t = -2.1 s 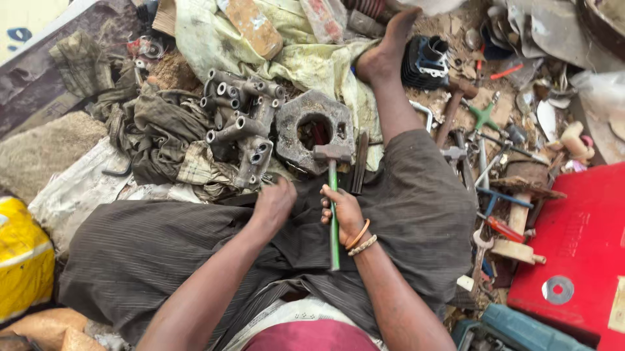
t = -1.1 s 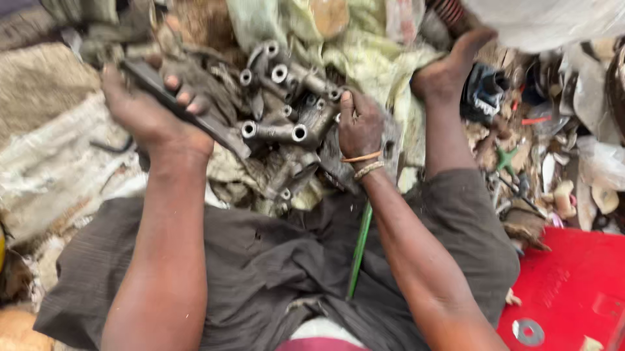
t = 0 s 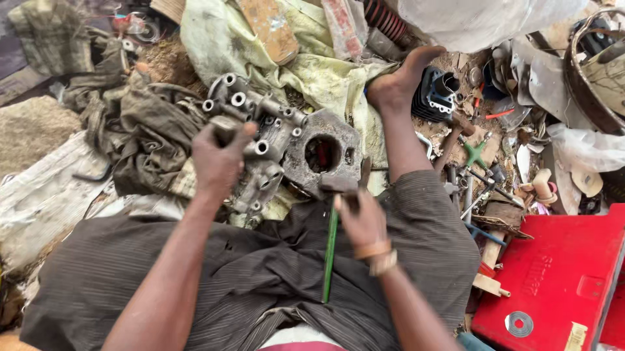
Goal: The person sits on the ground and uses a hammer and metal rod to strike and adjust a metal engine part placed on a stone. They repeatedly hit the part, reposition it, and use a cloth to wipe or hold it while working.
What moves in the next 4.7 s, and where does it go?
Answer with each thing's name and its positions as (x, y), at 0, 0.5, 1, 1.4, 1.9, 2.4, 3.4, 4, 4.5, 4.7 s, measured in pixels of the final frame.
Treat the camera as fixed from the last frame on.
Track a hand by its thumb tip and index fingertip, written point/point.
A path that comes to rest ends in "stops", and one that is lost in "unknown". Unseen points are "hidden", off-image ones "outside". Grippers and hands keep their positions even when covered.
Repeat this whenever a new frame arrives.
green-handled hammer: (333, 226) (347, 228) (347, 222) (354, 214) (466, 126) (498, 116) (385, 252) (385, 256) (381, 254) (381, 251)
flat steel chisel: (227, 141) (361, 124) (352, 114) (341, 96) (352, 101) (350, 99) (304, 127) (308, 128) (354, 123) (353, 126)
left hand: (248, 125)/(242, 136) (397, 123)/(391, 111) (386, 106)/(382, 87) (381, 81)/(362, 78) (388, 84)/(368, 83) (378, 73)/(361, 76) (306, 133)/(306, 129) (309, 134)/(307, 134) (394, 120)/(377, 113) (393, 110)/(377, 109)
right hand: (336, 194)/(347, 192) (330, 215)/(332, 215) (332, 212)/(332, 211) (352, 191)/(340, 196) (456, 97)/(449, 106) (433, 120)/(431, 136) (385, 219)/(375, 232) (381, 221)/(372, 234) (385, 218)/(374, 232) (383, 215)/(373, 227)

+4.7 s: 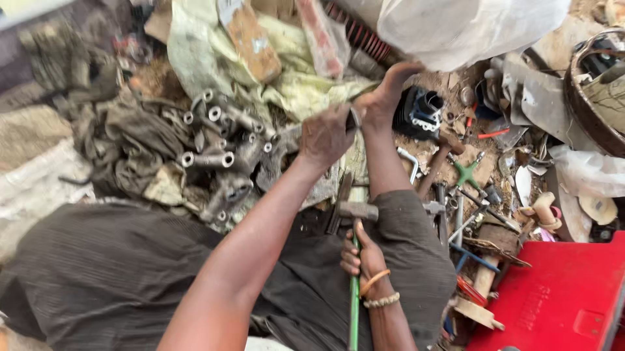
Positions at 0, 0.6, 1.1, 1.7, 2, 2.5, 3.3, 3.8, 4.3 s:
green-handled hammer: (355, 258) (360, 250) (361, 251) (362, 251) (367, 251) (366, 247) (370, 242) (461, 163) (420, 242)
flat steel chisel: (324, 127) (315, 119) (315, 120) (302, 127) (299, 129) (322, 138) (326, 111) (329, 118) (326, 113)
left hand: (362, 112)/(348, 111) (349, 101)/(339, 105) (349, 100)/(339, 102) (338, 110)/(329, 106) (329, 108)/(315, 115) (359, 122)/(344, 127) (362, 90)/(346, 96) (360, 104)/(353, 97) (359, 103)/(353, 88)
right hand: (361, 222)/(350, 234) (363, 218)/(353, 230) (363, 217)/(354, 229) (364, 217)/(355, 231) (366, 217)/(358, 230) (366, 215)/(357, 229) (369, 208)/(360, 218) (394, 127)/(387, 131) (427, 226)/(414, 238)

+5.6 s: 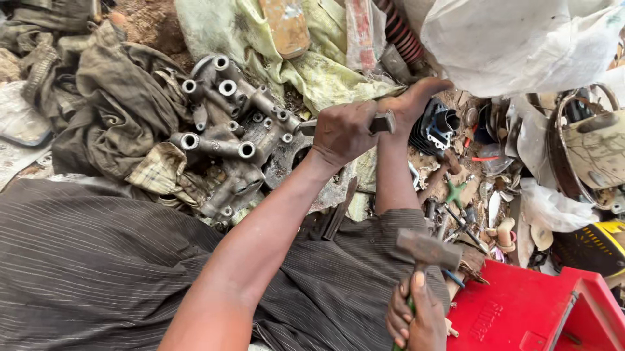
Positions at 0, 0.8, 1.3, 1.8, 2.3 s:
green-handled hammer: (412, 297) (425, 178) (445, 294) (578, 192) (417, 280)
flat steel chisel: (347, 125) (338, 109) (348, 121) (347, 114) (337, 117)
left hand: (389, 115)/(376, 112) (379, 106)/(362, 115) (388, 106)/(366, 110) (388, 97)/(365, 102) (379, 104)/(357, 107)
right hand: (423, 276)/(405, 292) (428, 144)/(419, 162) (457, 267)/(436, 281) (410, 79)/(441, 75) (424, 256)/(409, 277)

